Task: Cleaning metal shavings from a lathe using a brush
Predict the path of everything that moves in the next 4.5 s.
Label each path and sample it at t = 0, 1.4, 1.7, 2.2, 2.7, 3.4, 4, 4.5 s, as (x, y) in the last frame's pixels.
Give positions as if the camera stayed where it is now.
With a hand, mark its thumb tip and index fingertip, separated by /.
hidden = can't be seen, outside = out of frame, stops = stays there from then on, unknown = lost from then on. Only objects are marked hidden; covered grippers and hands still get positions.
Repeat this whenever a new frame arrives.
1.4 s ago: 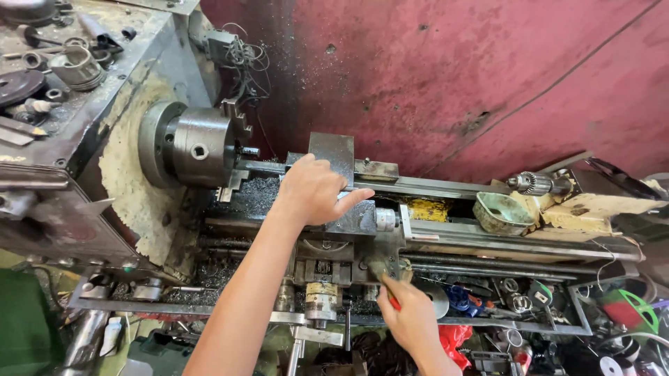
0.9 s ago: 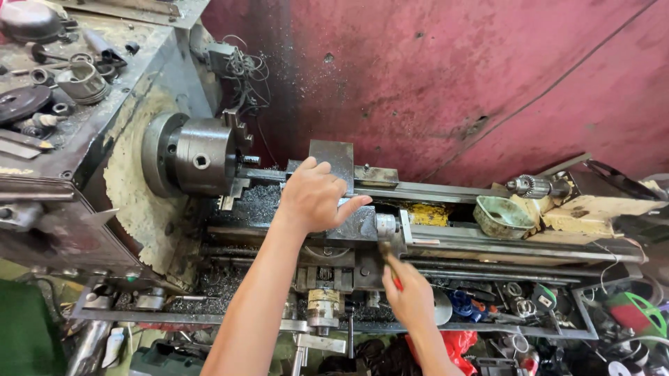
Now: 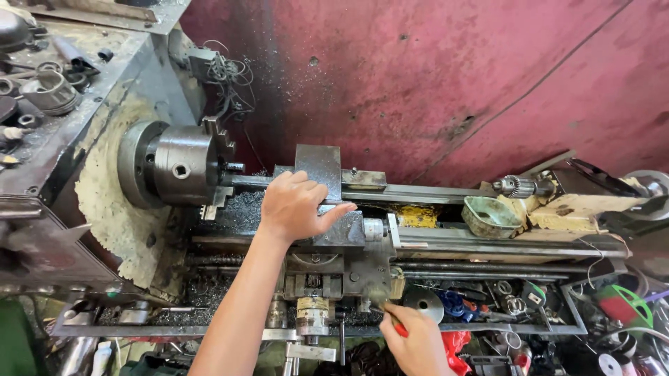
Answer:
red-handled paintbrush: (388, 312) (400, 309) (390, 260) (392, 301) (390, 302) (372, 280) (368, 262) (369, 296)
right hand: (386, 318)/(381, 307) (398, 314)/(393, 304) (386, 265)/(389, 249) (391, 307)/(384, 298) (391, 311)/(385, 298) (370, 287)/(369, 273) (361, 263)/(364, 250) (369, 303)/(361, 291)

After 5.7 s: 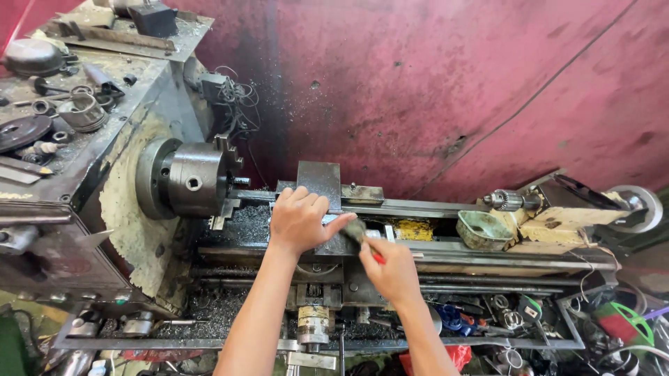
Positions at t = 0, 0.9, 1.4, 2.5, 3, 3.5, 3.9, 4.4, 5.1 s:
red-handled paintbrush: (365, 242) (365, 269) (337, 253) (337, 250) (344, 243) (359, 252) (352, 269) (349, 272) (350, 279)
right hand: (361, 246)/(358, 243) (365, 269)/(361, 264) (330, 255)/(326, 247) (329, 250)/(327, 238) (337, 245)/(336, 233) (352, 253)/(346, 243) (352, 273)/(344, 268) (347, 276)/(340, 270) (348, 286)/(340, 278)

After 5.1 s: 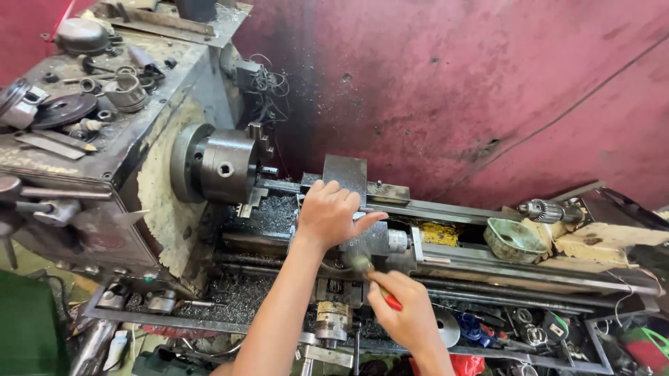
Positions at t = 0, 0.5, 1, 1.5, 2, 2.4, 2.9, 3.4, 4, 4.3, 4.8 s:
red-handled paintbrush: (375, 280) (375, 250) (380, 246) (386, 248) (390, 259) (401, 278) (396, 279) (392, 272) (392, 277) (396, 249) (399, 257)
right hand: (373, 287)/(365, 278) (370, 253)/(367, 240) (376, 250)/(371, 235) (381, 249)/(377, 233) (386, 262)/(382, 251) (401, 279)/(393, 275) (396, 281)/(387, 274) (392, 273)/(384, 268) (393, 279)/(386, 270) (392, 252)/(389, 235) (399, 257)/(390, 249)

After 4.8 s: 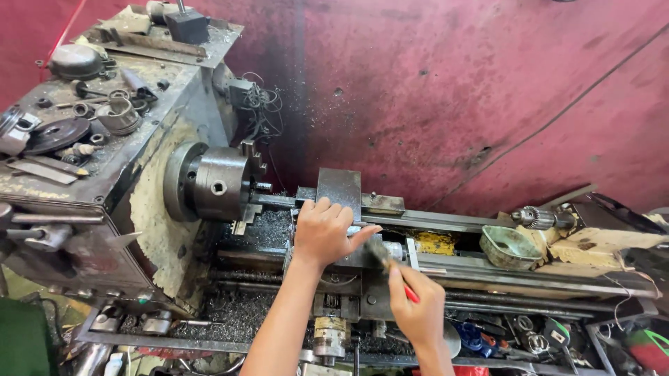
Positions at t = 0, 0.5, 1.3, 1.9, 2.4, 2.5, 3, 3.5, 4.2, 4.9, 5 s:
red-handled paintbrush: (393, 272) (393, 299) (378, 269) (378, 275) (367, 271) (371, 279) (370, 257) (375, 241) (331, 312) (342, 305) (361, 296)
right hand: (393, 272)/(383, 264) (396, 296)/(386, 297) (371, 277)/(369, 254) (370, 282)/(364, 263) (362, 272)/(355, 257) (371, 282)/(360, 269) (365, 258)/(355, 254) (373, 241)/(366, 234) (324, 311)/(319, 295) (339, 313)/(333, 293) (361, 314)/(356, 294)

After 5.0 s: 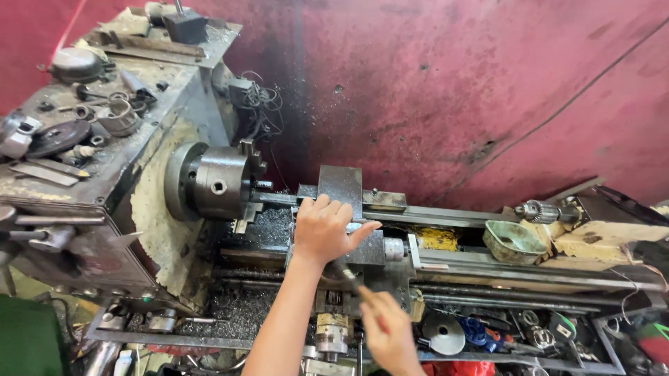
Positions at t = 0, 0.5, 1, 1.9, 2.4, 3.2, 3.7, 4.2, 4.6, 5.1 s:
red-handled paintbrush: (361, 292) (355, 298) (374, 307) (406, 307) (353, 305) (402, 306) (392, 301) (358, 295) (359, 301) (369, 311)
right hand: (361, 310)/(356, 290) (356, 313)/(354, 293) (373, 324)/(372, 303) (405, 322)/(406, 301) (350, 313)/(347, 290) (400, 318)/(402, 298) (390, 314)/(389, 293) (359, 313)/(355, 294) (360, 320)/(359, 299) (371, 324)/(368, 308)

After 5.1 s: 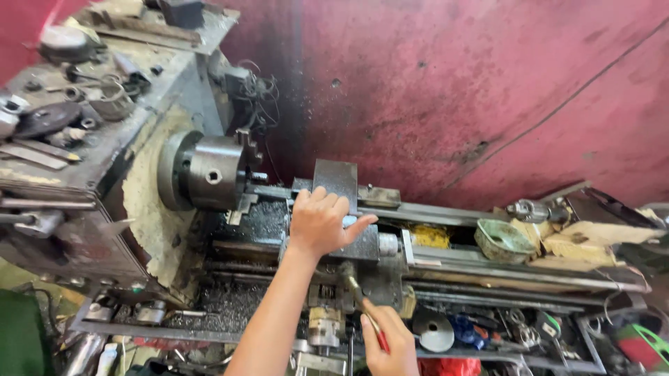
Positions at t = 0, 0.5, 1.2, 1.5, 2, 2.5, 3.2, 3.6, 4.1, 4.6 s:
red-handled paintbrush: (363, 306) (383, 303) (383, 295) (386, 306) (353, 328) (370, 314) (348, 308) (331, 297) (344, 303) (363, 309)
right hand: (365, 319)/(362, 303) (386, 309)/(384, 297) (385, 300)/(382, 290) (391, 315)/(390, 304) (357, 332)/(352, 322) (374, 322)/(370, 312) (352, 310)/(345, 303) (325, 300)/(323, 288) (341, 312)/(337, 300) (357, 310)/(353, 310)

